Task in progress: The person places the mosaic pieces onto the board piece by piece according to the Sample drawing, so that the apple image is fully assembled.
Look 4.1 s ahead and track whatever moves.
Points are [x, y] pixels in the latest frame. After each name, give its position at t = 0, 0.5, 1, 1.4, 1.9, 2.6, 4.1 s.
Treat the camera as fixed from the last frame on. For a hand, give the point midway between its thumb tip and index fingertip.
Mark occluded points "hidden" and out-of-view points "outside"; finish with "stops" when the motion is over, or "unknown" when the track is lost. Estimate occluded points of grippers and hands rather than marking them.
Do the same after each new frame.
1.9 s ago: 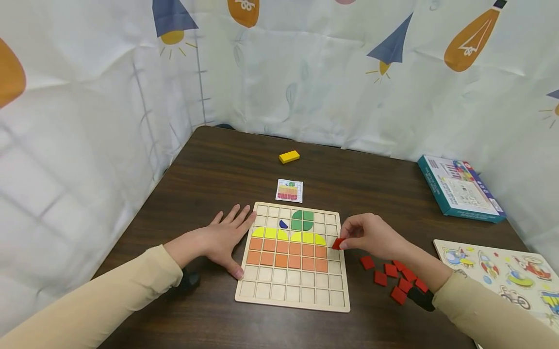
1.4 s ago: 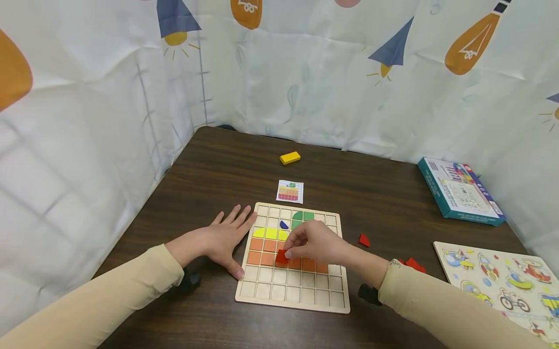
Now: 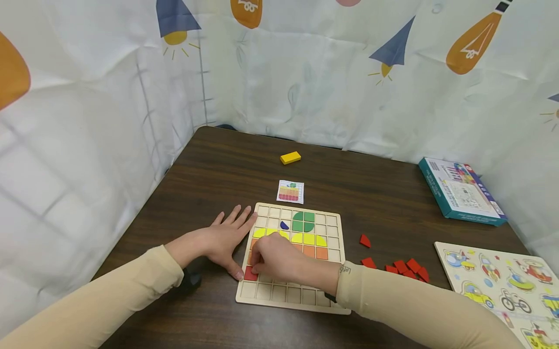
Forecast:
red square tile: [369, 263] [369, 263] [369, 263] [368, 264] [368, 263] [323, 253] [266, 275]
right hand: [245, 273] [284, 261] [349, 257] [360, 268] [362, 267] [320, 257] [259, 274]

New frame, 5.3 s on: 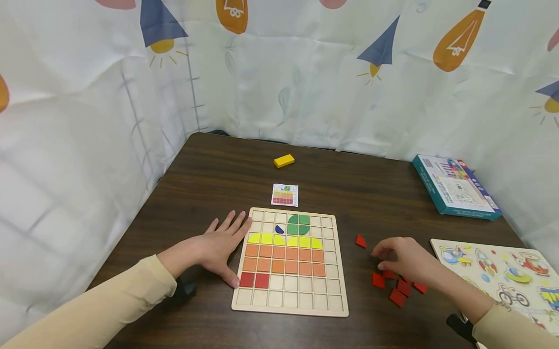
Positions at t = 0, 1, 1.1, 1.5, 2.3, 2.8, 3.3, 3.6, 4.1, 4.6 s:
red square tile: [390, 274] [390, 269] [387, 267] [334, 261] [277, 282] stops
right hand: [369, 267] [384, 275] [381, 274] [330, 269] [269, 284] [267, 283] [301, 271] [343, 266] [372, 286] [371, 287]

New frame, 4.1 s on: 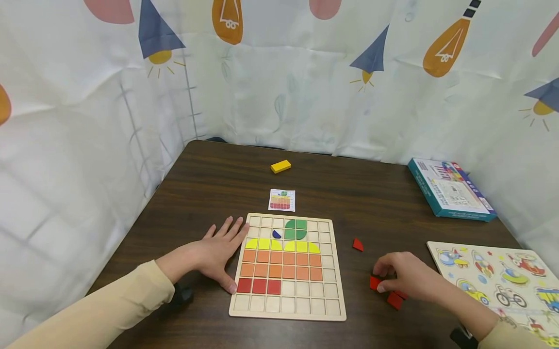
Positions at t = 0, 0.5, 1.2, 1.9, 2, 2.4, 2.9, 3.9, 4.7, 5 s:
red square tile: [376, 283] [374, 281] [320, 273] [288, 287] stops
red square tile: [397, 266] [397, 266] [397, 266] [397, 266] [397, 266] [397, 266] [397, 266] [397, 263] [380, 258] [337, 266]
right hand: [369, 289] [369, 289] [316, 276] [281, 290] [281, 290] [281, 289] [316, 273] [388, 270] [370, 265] [331, 270]

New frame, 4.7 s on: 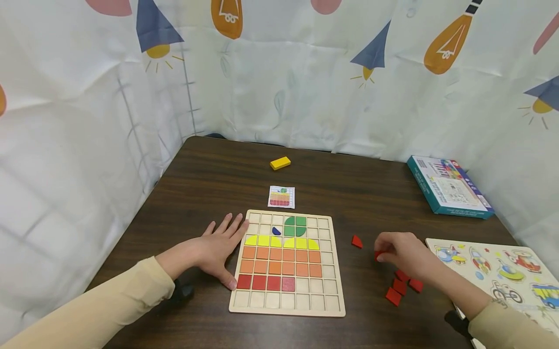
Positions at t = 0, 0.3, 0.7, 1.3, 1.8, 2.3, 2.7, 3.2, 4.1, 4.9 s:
red square tile: [379, 255] [337, 263] [305, 283] stops
red square tile: [406, 261] [406, 261] [406, 261] [406, 261] [406, 261] [406, 261] [406, 261] [403, 257] [352, 260] [316, 284]
right hand: [370, 262] [331, 268] [297, 284] [294, 286] [306, 277] [380, 254] [400, 261] [398, 263] [349, 264] [307, 286]

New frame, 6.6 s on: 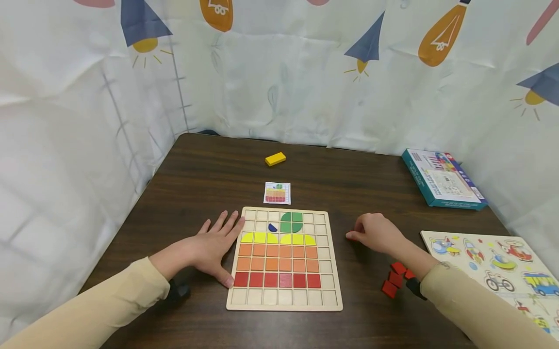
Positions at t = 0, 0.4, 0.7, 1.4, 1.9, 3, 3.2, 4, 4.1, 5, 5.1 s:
red quarter-circle tile: [350, 234] [349, 233] [347, 232] [307, 239] [264, 266] [239, 295] stops
right hand: [345, 239] [342, 240] [339, 237] [298, 244] [256, 270] [229, 301] [228, 304] [295, 257] [313, 253] [389, 269] [388, 268]

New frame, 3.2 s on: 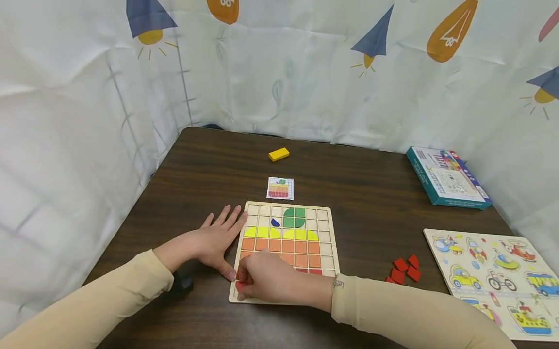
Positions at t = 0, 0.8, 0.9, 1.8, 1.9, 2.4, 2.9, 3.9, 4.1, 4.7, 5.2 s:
red square tile: [401, 265] hidden hidden [398, 263] [397, 261] [394, 257] [365, 246] [258, 289] stops
right hand: [231, 297] [298, 252] [315, 249] [391, 266] [390, 265] [387, 261] [359, 250] [250, 289] [249, 289] [255, 284] [328, 254]

